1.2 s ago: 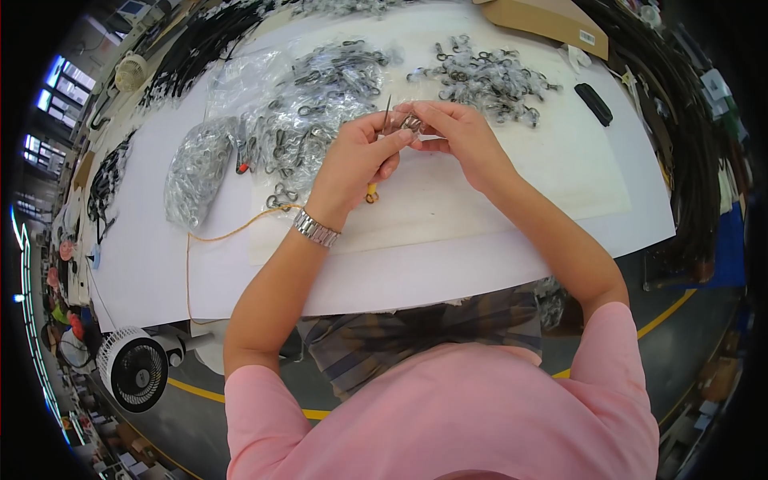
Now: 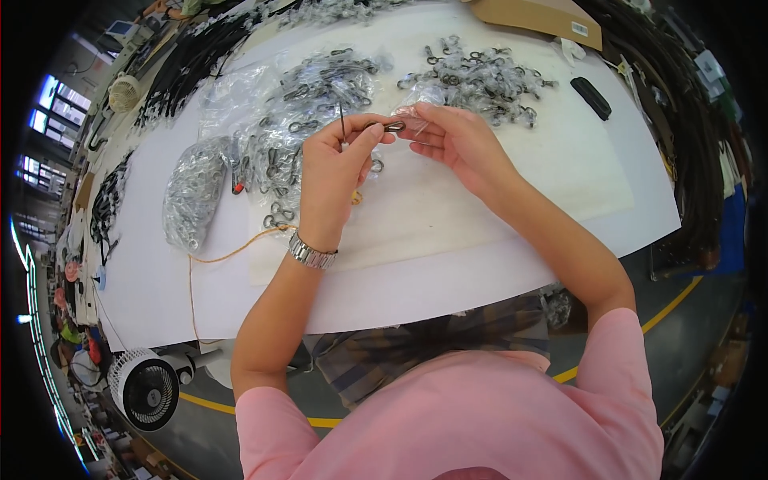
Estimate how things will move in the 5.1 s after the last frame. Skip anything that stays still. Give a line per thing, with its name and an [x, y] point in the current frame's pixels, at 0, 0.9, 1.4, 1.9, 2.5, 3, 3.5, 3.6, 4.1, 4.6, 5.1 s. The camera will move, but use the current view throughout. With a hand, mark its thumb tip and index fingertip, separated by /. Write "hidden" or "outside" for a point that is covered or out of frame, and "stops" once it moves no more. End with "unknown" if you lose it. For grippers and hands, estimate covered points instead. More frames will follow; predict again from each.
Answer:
yellow-handled thread snips: [344, 132] [356, 136] [362, 135] [344, 123] [362, 128] [354, 124] [357, 133] [350, 129] [344, 120] [337, 111] [332, 104]
metal swivel clasp with clear plastic wrap: [394, 126] [398, 127] [401, 122] [415, 119] [401, 145] [403, 143] [392, 151] [392, 147] [401, 133] hidden hidden
left hand: [382, 125]/[388, 122] [387, 127]/[382, 127] [395, 128]/[382, 118] [371, 113]/[380, 109] [394, 134]/[387, 144] [390, 127]/[386, 134] [390, 131]/[388, 132] [378, 122]/[381, 125] [397, 142]/[416, 134] [354, 117]/[369, 111] [344, 103]/[355, 104]
right hand: [427, 100]/[406, 113] [417, 110]/[397, 118] [415, 115]/[394, 107] [417, 111]/[403, 98] [401, 146]/[397, 135] [400, 134]/[395, 151] [398, 150]/[401, 168] [397, 147]/[401, 166] [409, 131]/[408, 148] [443, 83]/[427, 93] [370, 132]/[380, 124]

